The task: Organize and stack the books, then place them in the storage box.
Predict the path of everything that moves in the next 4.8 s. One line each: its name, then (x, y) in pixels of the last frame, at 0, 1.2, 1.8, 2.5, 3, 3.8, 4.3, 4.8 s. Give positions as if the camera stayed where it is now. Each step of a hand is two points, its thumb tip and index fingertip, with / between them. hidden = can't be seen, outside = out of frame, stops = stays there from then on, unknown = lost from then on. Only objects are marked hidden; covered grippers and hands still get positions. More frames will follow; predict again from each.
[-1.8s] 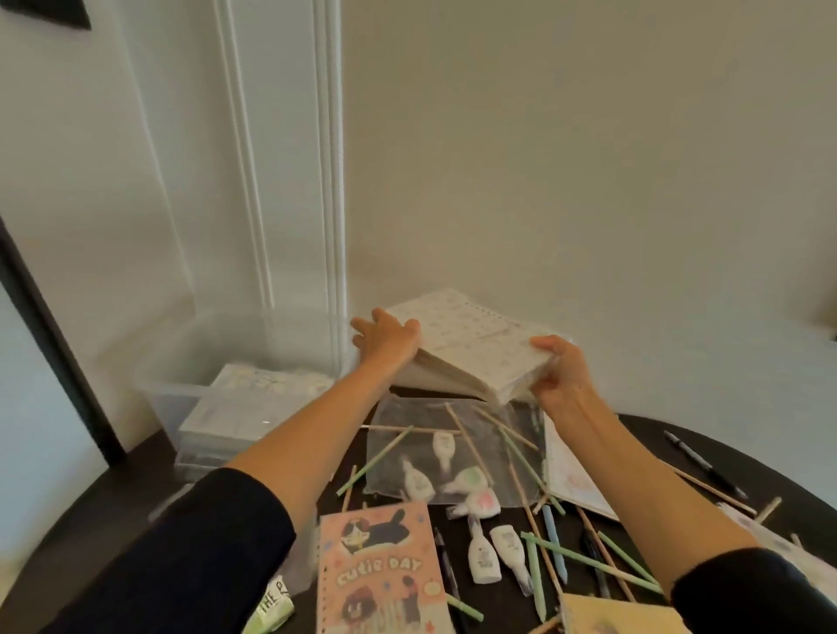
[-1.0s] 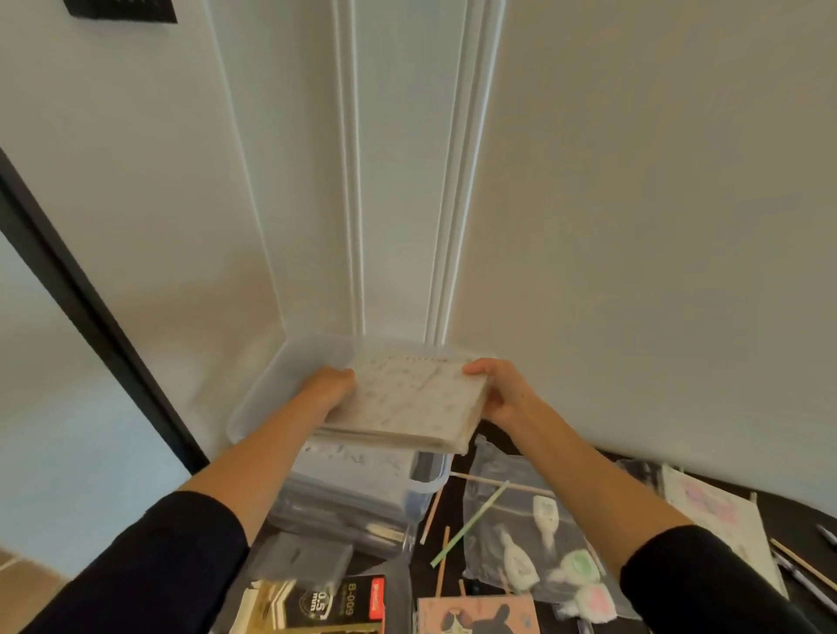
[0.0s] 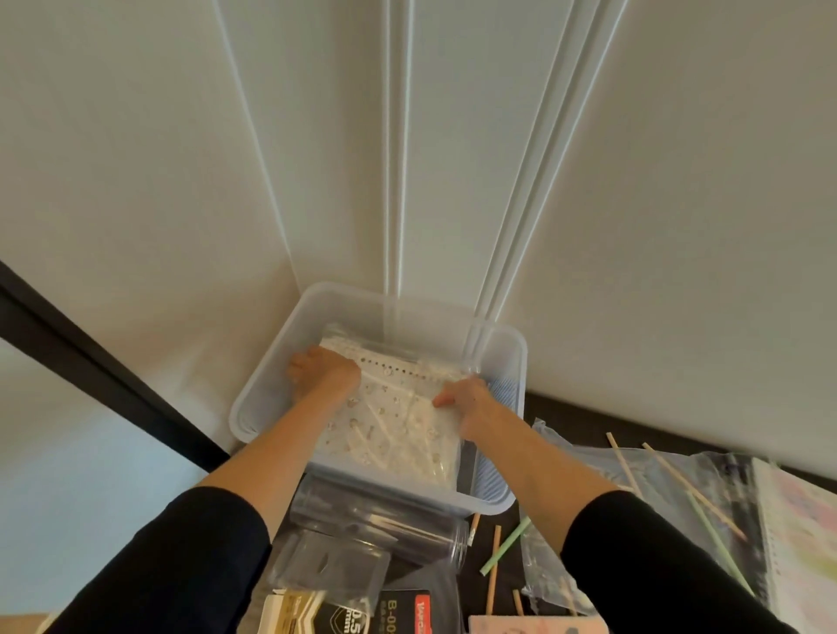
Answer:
wrapped stack of white patterned notebooks: (390, 416) (369, 410) stops
clear plastic bag: (628, 516) (628, 516) (628, 516) (660, 552) outside outside outside outside
pink Cutie Day notebook: (536, 626) (536, 626) (536, 626) (536, 626) (536, 626) (536, 626) (524, 633) (561, 623)
left hand: (340, 364)/(299, 352) (582, 449)/(599, 456) (657, 618)/(672, 572) (731, 622)/(753, 597) outside outside outside outside
right hand: (434, 408)/(459, 382) (735, 550)/(710, 549) (801, 632)/(807, 601) outside/(812, 623) outside outside outside outside

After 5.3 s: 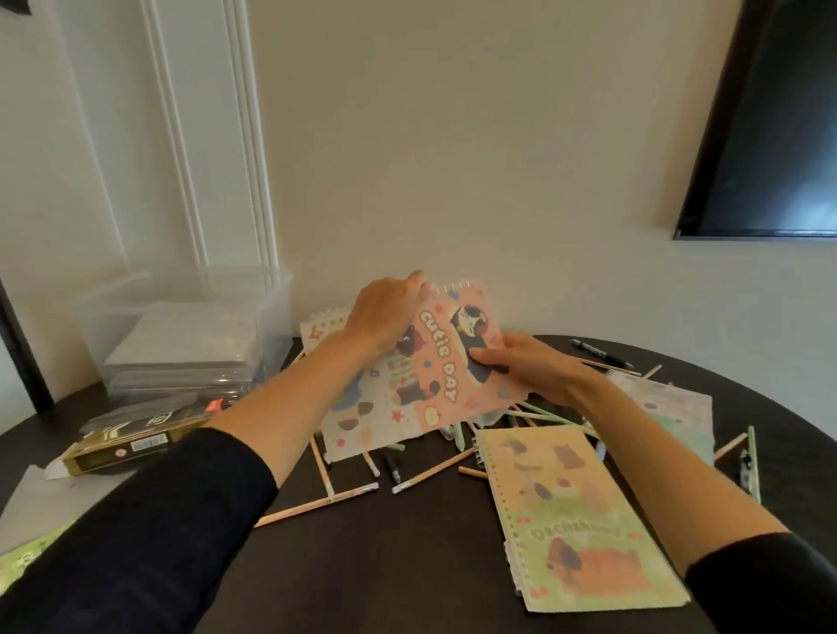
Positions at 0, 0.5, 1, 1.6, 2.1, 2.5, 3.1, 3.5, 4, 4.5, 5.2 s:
clear plastic bag: (429, 377) (440, 380) (428, 351) (433, 357) (429, 368) (436, 366) (422, 378) (386, 405) (411, 416) stops
pink Cutie Day notebook: (412, 366) (505, 338) (502, 395) (506, 357) (463, 389) (452, 386) (395, 348) (365, 385) (377, 396) stops
yellow-green Dachshund notebook: (573, 514) (573, 514) (573, 514) (573, 514) (573, 514) (573, 514) (573, 514) (573, 514) (573, 514) (575, 496) (517, 344)
left hand: (422, 275)/(410, 287) (405, 380)/(394, 364) (409, 387)/(407, 377) (435, 365)/(447, 356) (455, 394)/(449, 382) (469, 404)/(478, 379) (442, 356)/(450, 365) (408, 403)/(409, 418) (508, 395)/(507, 372) (510, 413)/(506, 380) (474, 329)/(485, 333)
right hand: (467, 351)/(462, 352) (553, 354)/(548, 346) (555, 388)/(544, 389) (552, 354)/(544, 351) (500, 408)/(491, 400) (501, 420)/(486, 397) (413, 395)/(407, 385) (408, 433)/(399, 423) (593, 426)/(598, 436) (588, 441)/(596, 452) (553, 357)/(550, 343)

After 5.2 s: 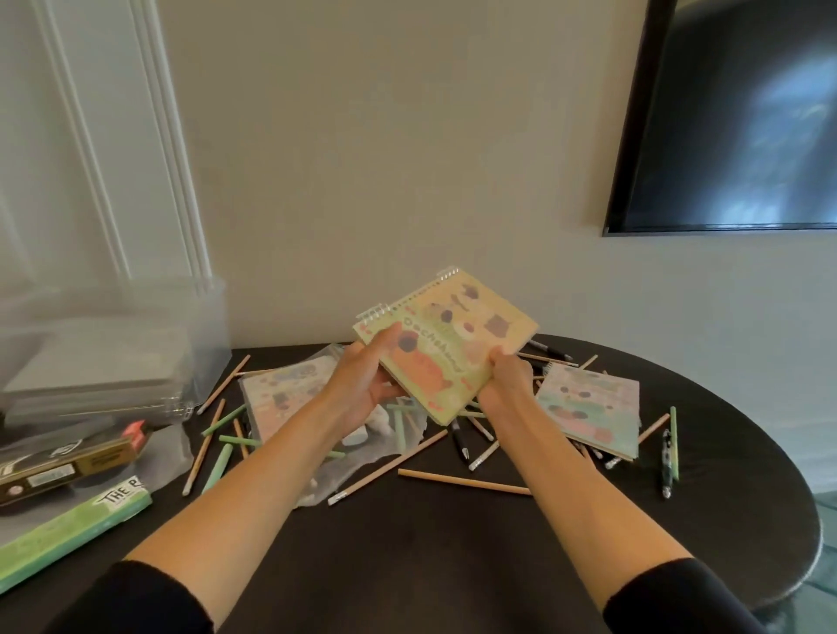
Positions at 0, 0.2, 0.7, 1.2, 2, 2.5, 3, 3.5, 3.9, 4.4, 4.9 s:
clear plastic bag: (327, 425) (327, 425) (334, 428) (333, 400) (332, 414) (331, 418) (330, 421) (330, 422) stops
yellow-green Dachshund notebook: (445, 342) (409, 339) (421, 348) (422, 424) (340, 429) (292, 386) (284, 389) stops
white and pink cartoon notebook: (446, 358) (446, 358) (446, 358) (446, 358) (446, 358) (446, 358) (446, 358) (446, 358) (446, 358) (447, 354) (439, 320)
left hand: (400, 330)/(413, 333) (361, 349)/(375, 335) (309, 354)/(321, 362) (310, 394)/(307, 399) (334, 407)/(339, 396) unknown
right hand: (483, 352)/(480, 339) (467, 345)/(467, 330) (480, 341)/(478, 329) (466, 381)/(470, 374) (396, 441)/(392, 423) (359, 411)/(359, 393) (344, 410)/(335, 420) (377, 423)/(370, 414) (477, 374)/(474, 374) (475, 371)/(478, 368) (468, 354)/(476, 348)

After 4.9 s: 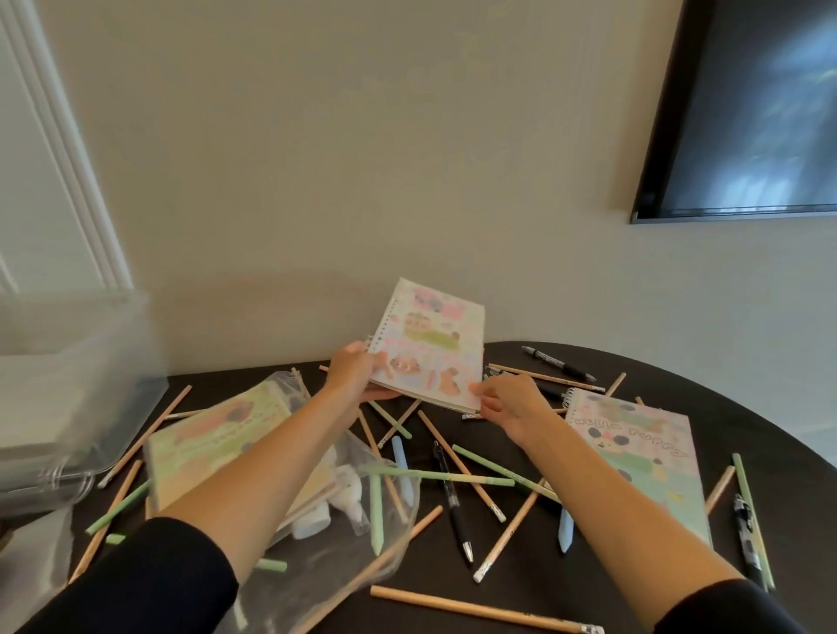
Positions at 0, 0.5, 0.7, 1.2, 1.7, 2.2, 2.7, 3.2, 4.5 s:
clear plastic bag: (288, 497) (288, 497) (288, 497) (283, 487) (277, 479) (266, 486) (259, 486) (275, 493) (257, 509)
white and pink cartoon notebook: (429, 344) (416, 361) (389, 383) (411, 432) (419, 528) (401, 488) (331, 507) (297, 526) (210, 464)
left hand: (384, 364)/(383, 345) (359, 408)/(365, 404) (316, 426)/(322, 410) (237, 496)/(252, 474) (232, 500)/(230, 501) (217, 514)/(211, 517) (260, 521)/(241, 554) (307, 474)/(310, 446) (307, 432)/(316, 456)
right hand: (468, 390)/(479, 378) (452, 380)/(465, 351) (472, 398)/(473, 378) (491, 445)/(486, 410) (512, 515)/(499, 482) (493, 502)/(489, 455) (378, 533)/(385, 490) (370, 550)/(374, 510) (286, 511)/(276, 511)

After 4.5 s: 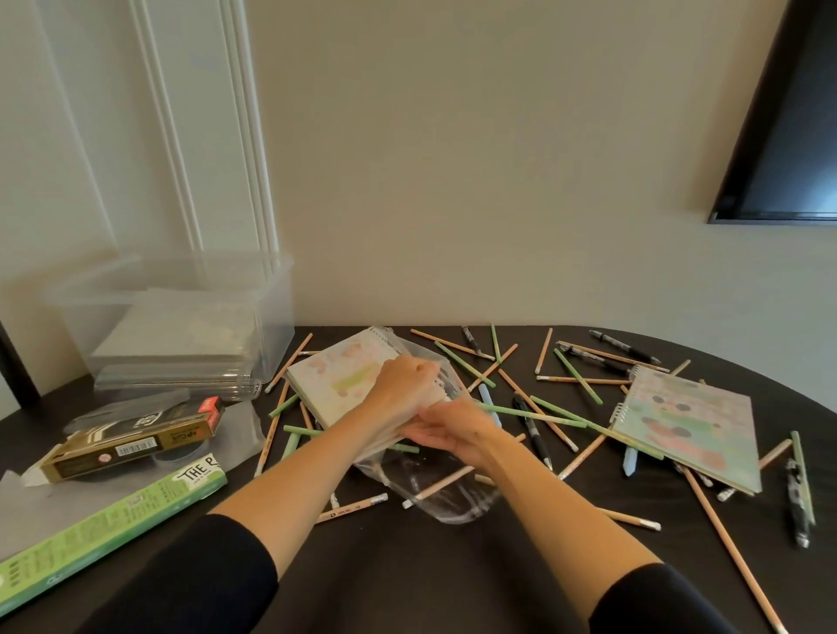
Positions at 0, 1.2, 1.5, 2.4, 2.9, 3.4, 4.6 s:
clear plastic bag: (392, 412) (408, 420) (408, 420) (408, 420) (405, 423) (396, 408) (403, 414)
mint and pink cartoon notebook: (688, 426) (692, 419) (688, 376) (497, 328) (522, 369) (523, 423) (426, 434)
left hand: (434, 360)/(435, 381) (639, 413)/(610, 401) (617, 362)/(624, 363) (422, 333)/(416, 315) (393, 375)/(398, 381) (400, 389)/(395, 379) (375, 450)/(369, 430)
right hand: (416, 415)/(407, 415) (734, 446)/(733, 423) (720, 408)/(752, 381) (570, 360)/(570, 346) (592, 367)/(585, 347) (592, 396)/(577, 377) (467, 452)/(465, 434)

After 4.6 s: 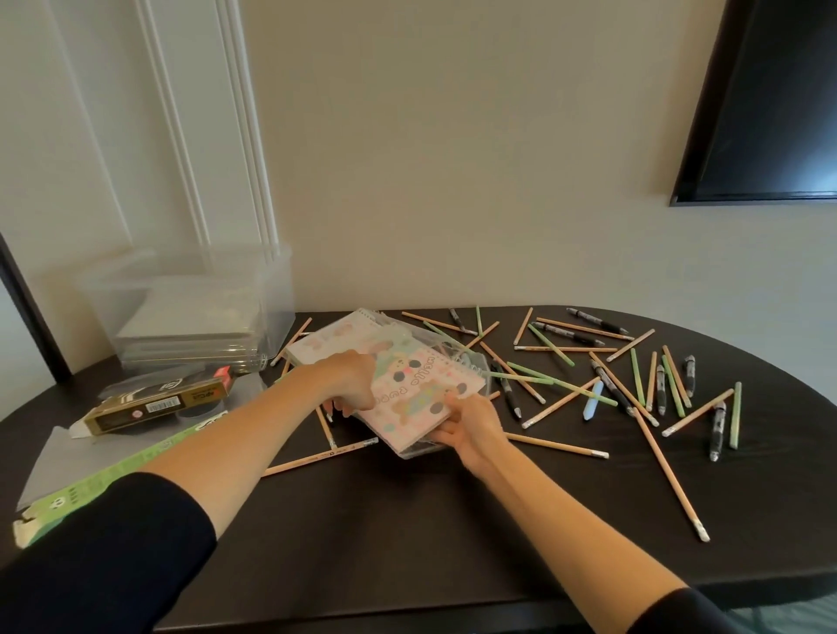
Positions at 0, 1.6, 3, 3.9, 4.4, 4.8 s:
mint and pink cartoon notebook: (408, 386) (357, 339) (357, 340) (350, 337) (358, 341) (367, 348)
left hand: (365, 399)/(360, 386) (423, 322)/(429, 312) (406, 337)/(404, 340) (420, 324)/(428, 329) (418, 346)/(430, 330) (390, 398)/(415, 353)
right hand: (444, 399)/(444, 389) (411, 353)/(404, 335) (412, 355)/(412, 361) (413, 350)/(403, 343) (411, 356)/(398, 357) (462, 359)/(453, 365)

